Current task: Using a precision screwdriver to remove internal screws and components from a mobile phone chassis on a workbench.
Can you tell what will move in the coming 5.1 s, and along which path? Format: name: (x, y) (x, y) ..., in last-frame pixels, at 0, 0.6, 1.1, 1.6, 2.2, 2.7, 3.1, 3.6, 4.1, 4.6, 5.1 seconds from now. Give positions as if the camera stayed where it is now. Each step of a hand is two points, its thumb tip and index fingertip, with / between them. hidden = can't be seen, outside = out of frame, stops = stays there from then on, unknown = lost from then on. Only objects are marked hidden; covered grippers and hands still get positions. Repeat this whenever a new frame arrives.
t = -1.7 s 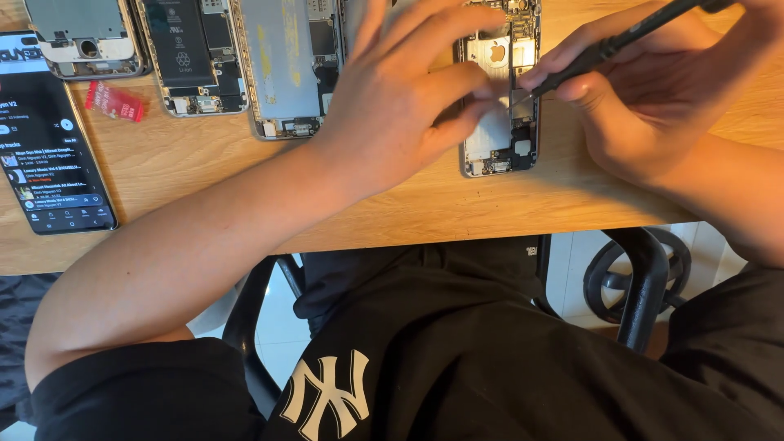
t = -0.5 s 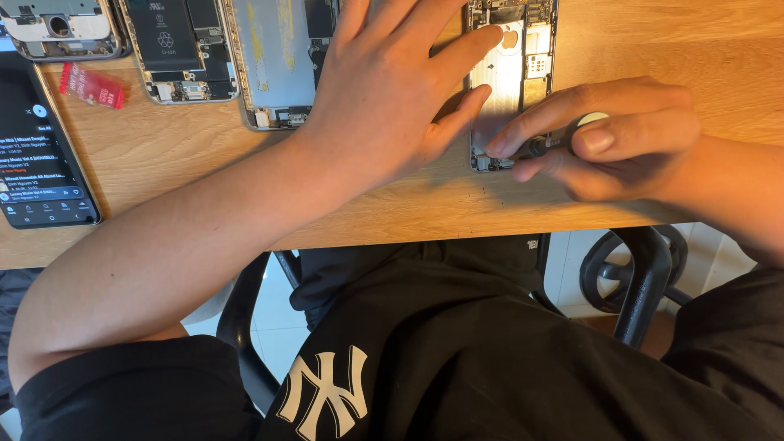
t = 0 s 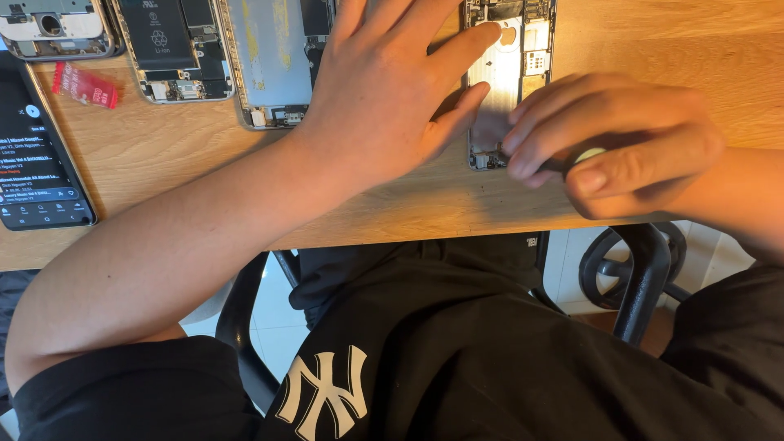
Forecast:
black precision screwdriver: (557, 159) (548, 159) (541, 168) (548, 143) (558, 69) (574, 31) (599, 84) (538, 141) (535, 142) (534, 167) (533, 163)
left hand: (482, 74)/(487, 31) (482, 76)/(489, 30) (485, 78)/(492, 30) (482, 76)/(492, 30) (490, 79)/(493, 32) (505, 92)/(485, 88) (484, 68)/(488, 33) (485, 79)/(481, 25) (481, 80)/(473, 37) (482, 75)/(475, 37) (494, 105)/(477, 36)
right hand: (545, 201)/(568, 188) (543, 169)/(573, 179) (528, 186)/(567, 189) (537, 180)/(568, 155) (540, 101)/outside (587, 24)/outside (570, 132)/(532, 108) (515, 165)/(555, 138) (524, 164)/(555, 142) (555, 201)/(548, 192) (510, 193)/(557, 182)

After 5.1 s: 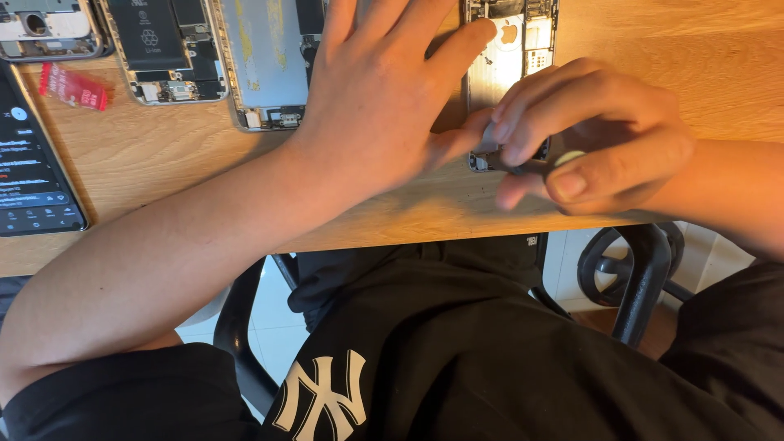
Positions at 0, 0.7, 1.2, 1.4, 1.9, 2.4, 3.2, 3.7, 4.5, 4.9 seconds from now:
black precision screwdriver: (537, 165) (538, 160) (543, 162) (539, 165) (545, 123) (619, 15) (574, 153) (562, 151) (565, 180) (571, 175)
left hand: (495, 104)/(479, 34) (489, 92)/(482, 30) (504, 94)/(480, 31) (496, 101)/(480, 30) (499, 96)/(481, 30) (497, 119)/(497, 69) (494, 104)/(479, 125) (484, 104)/(447, 151) (480, 78)/(487, 117) (493, 64)/(478, 114)
right hand: (513, 196)/(562, 186) (548, 172)/(557, 180) (519, 178)/(574, 176) (513, 183)/(577, 179) (524, 162)/(585, 90) (578, 53)/outside (533, 169)/(608, 160) (533, 171)/(584, 164) (572, 198)/(592, 200) (549, 198)/(618, 188)

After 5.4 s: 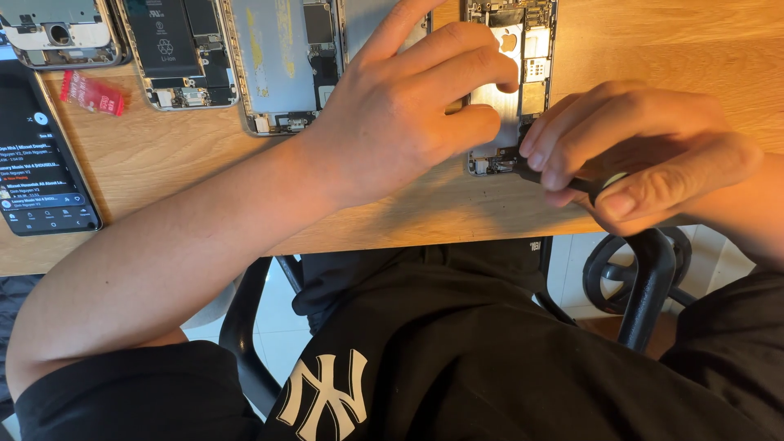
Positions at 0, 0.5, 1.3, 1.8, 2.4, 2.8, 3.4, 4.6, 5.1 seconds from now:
black precision screwdriver: (571, 183) (570, 178) (568, 128) (648, 67) (577, 159) (577, 156) (577, 184) (570, 187) (567, 189)
left hand: (490, 69)/(454, 126) (487, 71)/(462, 126) (486, 117)/(474, 124) (509, 107)/(493, 104) (475, 93)/(486, 71) stops
right hand: (585, 209)/(606, 203) (546, 198)/(602, 196) (560, 170)/(595, 101) (599, 129)/(589, 94) (574, 186)/(538, 161) (600, 183)/(533, 162) (606, 231)/(564, 186) (599, 232)/(569, 202) (583, 233)/(573, 210)

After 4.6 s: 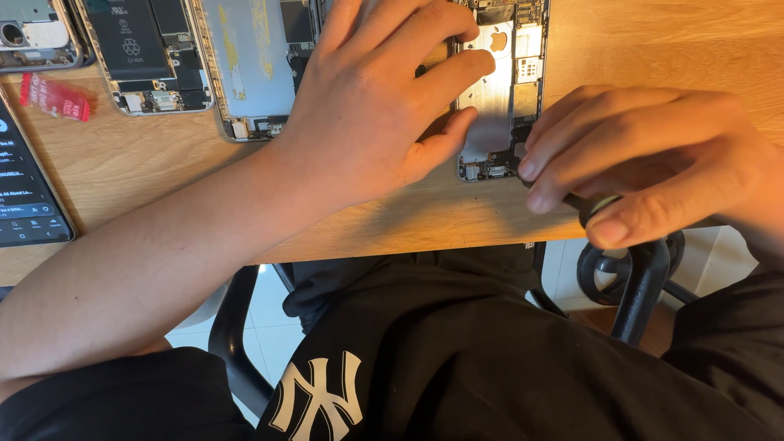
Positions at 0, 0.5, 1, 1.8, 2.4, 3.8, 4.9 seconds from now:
black precision screwdriver: (570, 198) (566, 200) (596, 139) (565, 166) (547, 180) (567, 194) (563, 192)
left hand: (467, 92)/(477, 69) (468, 95)/(478, 69) (469, 100)/(483, 79) (480, 91)/(489, 88) (469, 78)/(483, 93) (461, 80)/(476, 89) (469, 79)/(481, 87)
right hand: (599, 246)/(569, 214) (582, 246)/(573, 224) (611, 165)/(567, 140) (542, 183)/(587, 183) (565, 207)/(537, 182) (594, 242)/(579, 209) (555, 225)/(593, 222)

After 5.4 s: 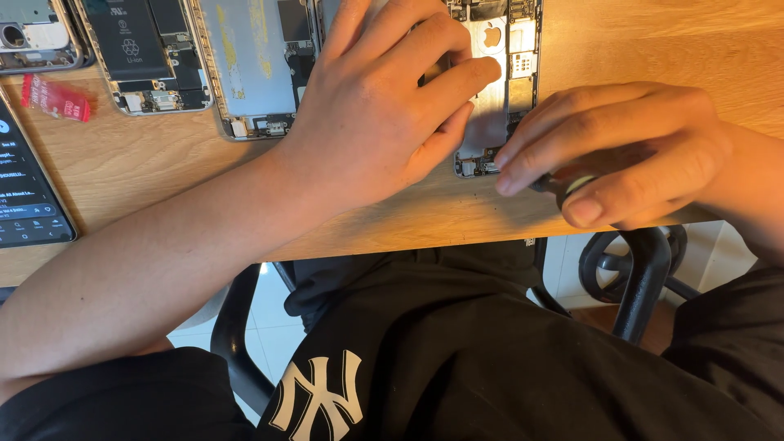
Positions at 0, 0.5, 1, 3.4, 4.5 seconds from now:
black precision screwdriver: (554, 184) (595, 135) (618, 67) outside outside
open phone chassis with Apple logo cutout: (496, 76) (495, 77) (492, 80) (501, 124) (512, 145)
left hand: (459, 73)/(475, 83) (462, 78)/(476, 85) (499, 117)/(481, 113) (476, 167)/(468, 20) (488, 185)/(468, 45)
right hand: (569, 221)/(570, 209) (611, 148)/(562, 133) (574, 93)/(622, 40) outside (546, 34)/outside

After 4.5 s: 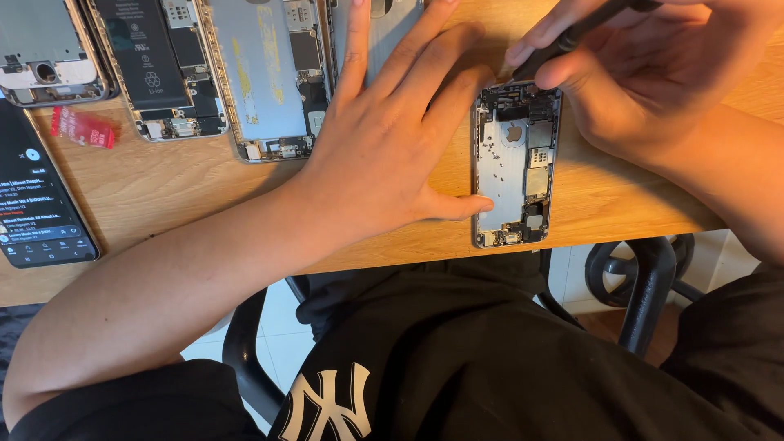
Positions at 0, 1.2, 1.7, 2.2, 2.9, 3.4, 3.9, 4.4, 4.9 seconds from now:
black precision screwdriver: (571, 38) (583, 60) (583, 105) (562, 121) (603, 81) (620, 81) (622, 85) (616, 89) (619, 102)
open phone chassis with Apple logo cutout: (516, 164) (515, 168) (514, 167) (511, 166) (506, 156) stops
left hand: (493, 202)/(472, 72) (490, 204)/(476, 77) (492, 205)/(473, 108) (489, 199)/(478, 97) (504, 161)/(487, 147) (502, 157)/(490, 151) (503, 151)/(496, 154) (504, 152)/(496, 157) (484, 250)/(526, 98)
right hand: (546, 63)/outside (560, 61)/(641, 17) (557, 139)/(634, 72) (533, 153)/(595, 103) (569, 110)/(621, 38) (581, 107)/(573, 98) (584, 110)/(574, 96) (579, 115)/(572, 102) (580, 138)/(571, 113)

